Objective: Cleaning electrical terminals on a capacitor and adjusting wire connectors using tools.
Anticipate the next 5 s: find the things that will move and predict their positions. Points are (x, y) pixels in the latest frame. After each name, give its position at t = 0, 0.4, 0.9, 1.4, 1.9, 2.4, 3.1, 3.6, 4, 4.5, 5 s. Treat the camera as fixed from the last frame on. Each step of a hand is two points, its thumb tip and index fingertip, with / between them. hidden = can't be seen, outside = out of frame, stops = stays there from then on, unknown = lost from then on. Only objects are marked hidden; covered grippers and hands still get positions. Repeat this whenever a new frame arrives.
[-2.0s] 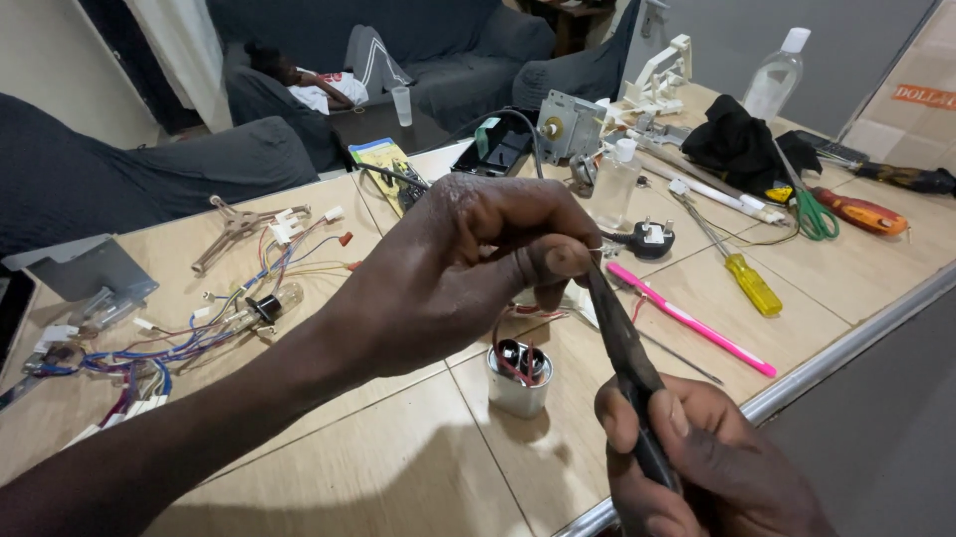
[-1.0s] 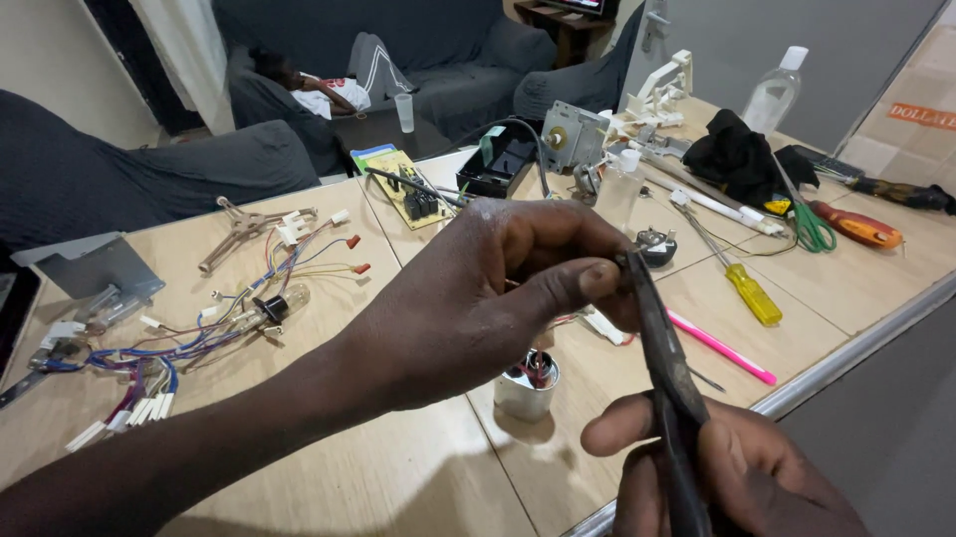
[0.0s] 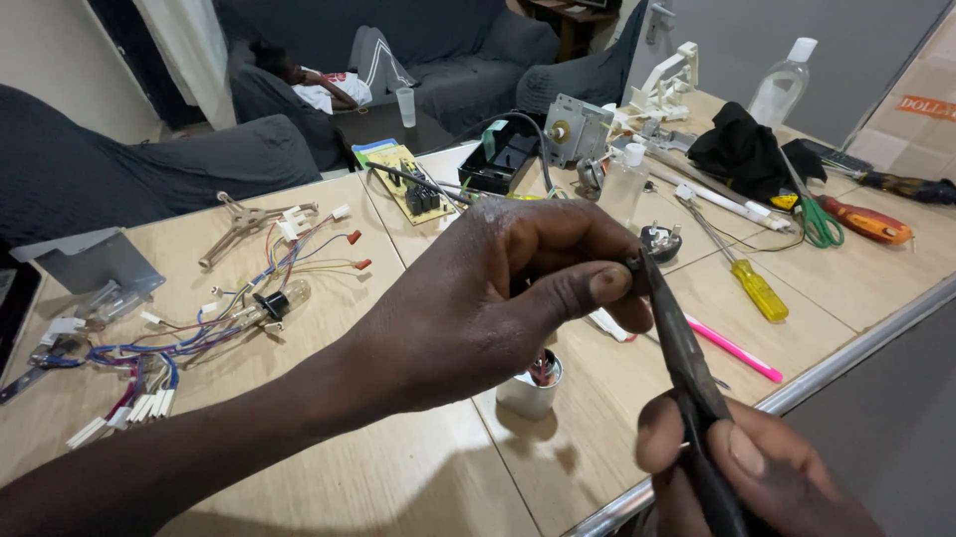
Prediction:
black needle-nose pliers: (693, 380) (691, 375) (699, 393) (729, 420) (786, 323) (723, 348) (681, 384) (660, 349) (648, 408) (634, 475) (651, 476)
black diode with ring terminal: (632, 264) (630, 258) (636, 267) (640, 277) (675, 377) (704, 360) (713, 286) (627, 387) (606, 373) (601, 385) (604, 389)
silver metal capacitor: (529, 389) (529, 389) (529, 389) (529, 389) (529, 389) (529, 389) (529, 389) (529, 389) (529, 389) (529, 389) (474, 357)
left hand: (628, 275)/(655, 273) (636, 277)/(652, 282) (622, 271)/(658, 285) (625, 268)/(638, 298) (638, 443)/(662, 337) (709, 372)/(717, 364) (713, 377)/(716, 348) (629, 392)/(639, 387) (600, 384)/(607, 379) (600, 397)/(604, 391) (586, 383)/(600, 394)
right hand: (711, 416)/(631, 450) (714, 404)/(638, 434) (739, 440)/(599, 416) (767, 467)/(655, 457) (711, 362)/(689, 367) (734, 386)/(660, 405) (658, 364)/(591, 380) (664, 341)/(608, 383) unknown

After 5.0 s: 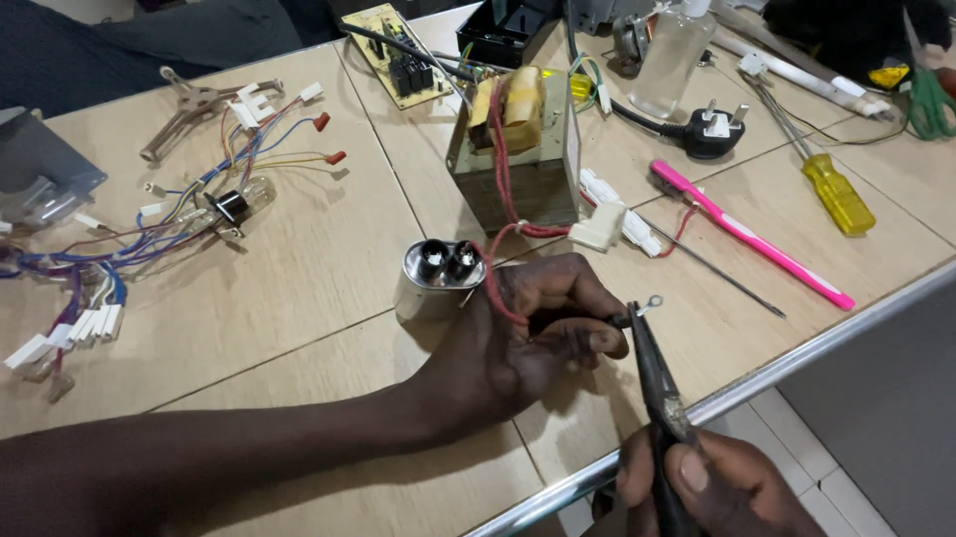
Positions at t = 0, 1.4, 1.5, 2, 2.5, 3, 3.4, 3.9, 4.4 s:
black needle-nose pliers: (668, 413) (703, 420) (699, 414) (685, 422) (664, 414) (693, 419) (695, 430) (681, 414) (711, 430)
red wires with white connector: (515, 230) (571, 236) (566, 235) (566, 237) (551, 242) (579, 230) (579, 233) (568, 236) (586, 234)
left hand: (600, 311)/(616, 324) (614, 323)/(629, 372) (613, 324)/(648, 345) (612, 327)/(637, 349) (591, 311)/(626, 335) (618, 340)/(628, 345) (615, 330)/(632, 353) (606, 323)/(596, 386) (600, 311)/(641, 344)
right hand: (675, 445)/(625, 488) (710, 445)/(627, 467) (712, 432)/(632, 466) (693, 449)/(626, 485) (667, 441)/(630, 487) (717, 439)/(632, 468) (714, 448)/(629, 469) (703, 451)/(707, 504) (715, 455)/(636, 438)

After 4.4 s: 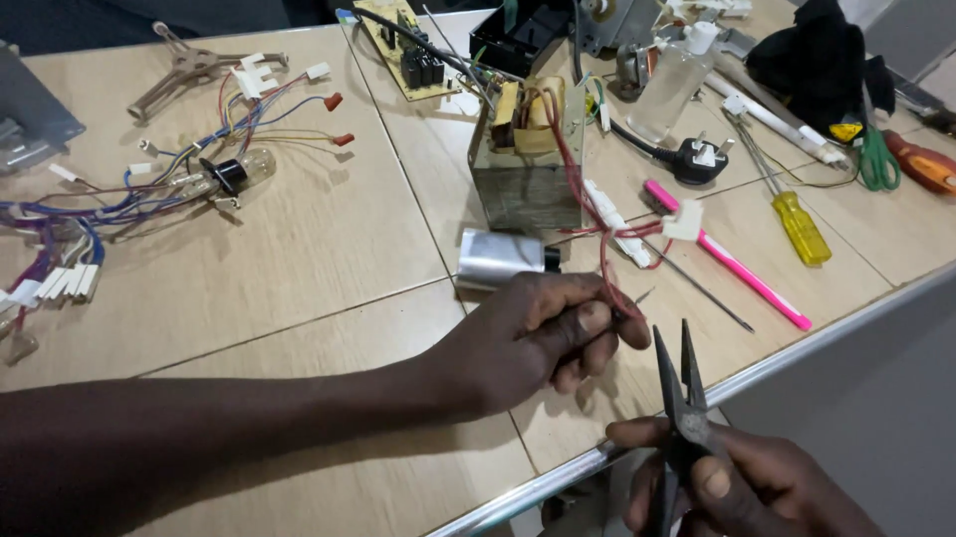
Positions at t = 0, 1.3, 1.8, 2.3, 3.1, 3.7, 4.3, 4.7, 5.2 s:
black needle-nose pliers: (689, 427) hidden (675, 467) (675, 449) (676, 419) (672, 426) (664, 430) (685, 434) (682, 436)
black diode with ring terminal: (621, 313) (638, 376) (640, 367) (643, 375) (623, 333) (623, 335) (630, 346) stops
left hand: (611, 307)/(643, 340) (628, 381)/(634, 410) (628, 383)/(646, 395) (632, 378)/(651, 405) (614, 329)/(625, 368) (605, 328)/(627, 352) (608, 342)/(643, 344) (616, 345)/(646, 356) (620, 351)/(644, 353)

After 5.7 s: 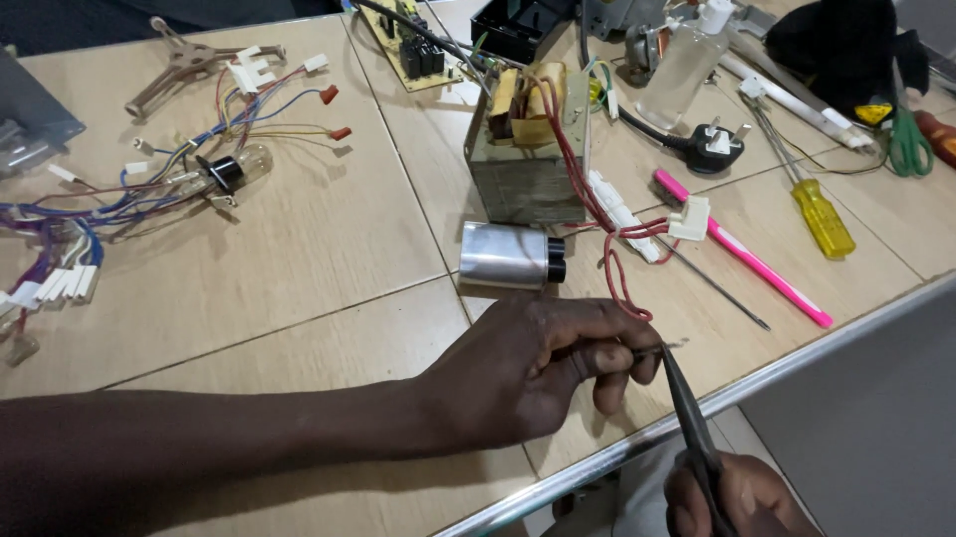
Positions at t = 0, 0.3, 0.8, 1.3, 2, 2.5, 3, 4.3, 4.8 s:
black needle-nose pliers: (702, 432) (706, 430) (688, 448) (686, 444) (688, 444) (696, 445) (702, 448) (685, 457) (690, 442)
black diode with ring terminal: (644, 352) (631, 339) (631, 348) (619, 353) (639, 350) (633, 357) (642, 360) (643, 361) (633, 347)
left hand: (618, 350)/(651, 360) (618, 331)/(641, 361) (616, 328)/(636, 359) (620, 329)/(638, 370) (628, 344)/(647, 368) (625, 344)/(630, 390) (634, 353)/(656, 397) (637, 374)/(651, 388) (625, 353)/(647, 361)

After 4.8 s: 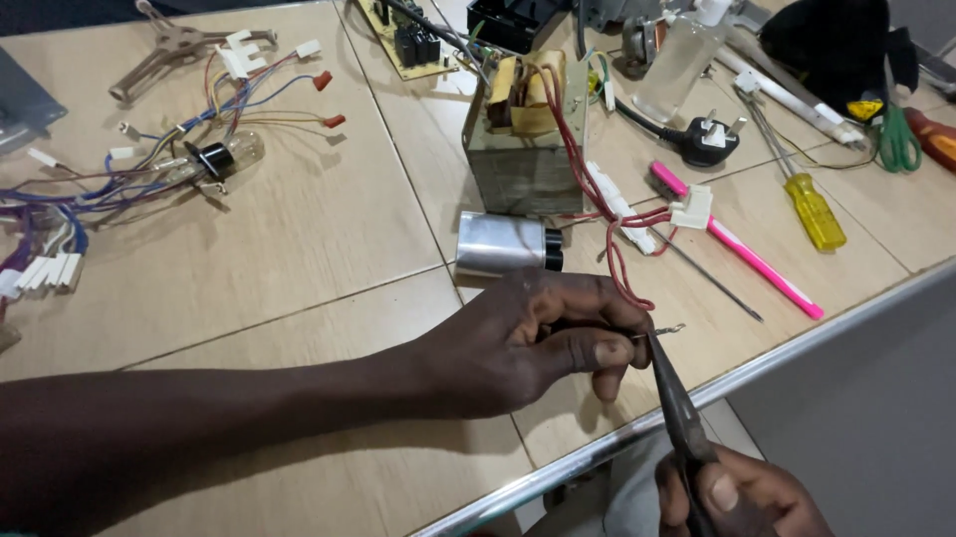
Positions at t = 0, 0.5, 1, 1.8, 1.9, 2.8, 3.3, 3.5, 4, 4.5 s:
left hand: (630, 343)/(651, 351) (634, 355)/(653, 388) (635, 339)/(649, 381) (630, 342)/(637, 363) (631, 343)/(639, 362) (632, 342)/(640, 346) (638, 347)/(643, 341) (644, 349)/(631, 341) (644, 356)/(628, 337) (640, 357)/(631, 346)
right hand: (708, 487)/(714, 501) (719, 463)/(658, 508) (716, 474)/(649, 503) (712, 466)/(645, 503) (707, 467)/(646, 501) (700, 453)/(628, 481) (696, 465)/(622, 463) (703, 455)/(625, 451) (696, 458)/(618, 453) (707, 464)/(633, 472)

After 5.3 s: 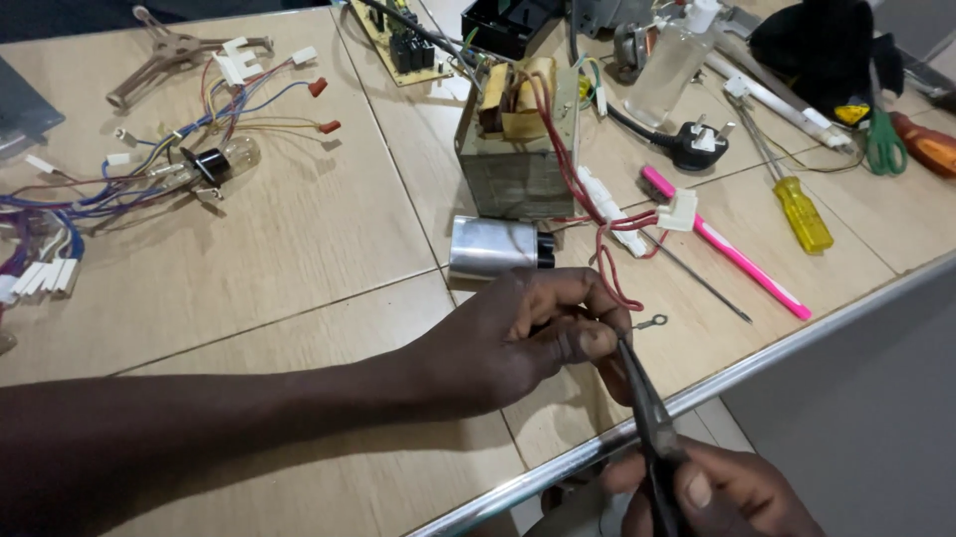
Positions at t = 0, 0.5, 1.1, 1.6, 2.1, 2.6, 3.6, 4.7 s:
black needle-nose pliers: (659, 436) (666, 436) (669, 444) (671, 434) (684, 437) (687, 430) (742, 429) (803, 247)
black diode with ring terminal: (623, 331) (627, 338) (621, 344) (628, 336) (635, 327) (633, 334) (631, 327) (640, 364)
left hand: (618, 339)/(629, 347) (617, 334)/(631, 359) (608, 333)/(630, 351) (611, 329)/(631, 344) (621, 336)/(643, 326) (623, 338)/(640, 332) (620, 335)/(636, 332) (645, 359)/(645, 341)
right hand: (686, 466)/(612, 480) (686, 467)/(612, 456) (693, 464)/(637, 498) (693, 452)/(617, 464) (708, 466)/(648, 465) (710, 458)/(631, 470) (773, 455)/(740, 424) (664, 344)/(650, 299)

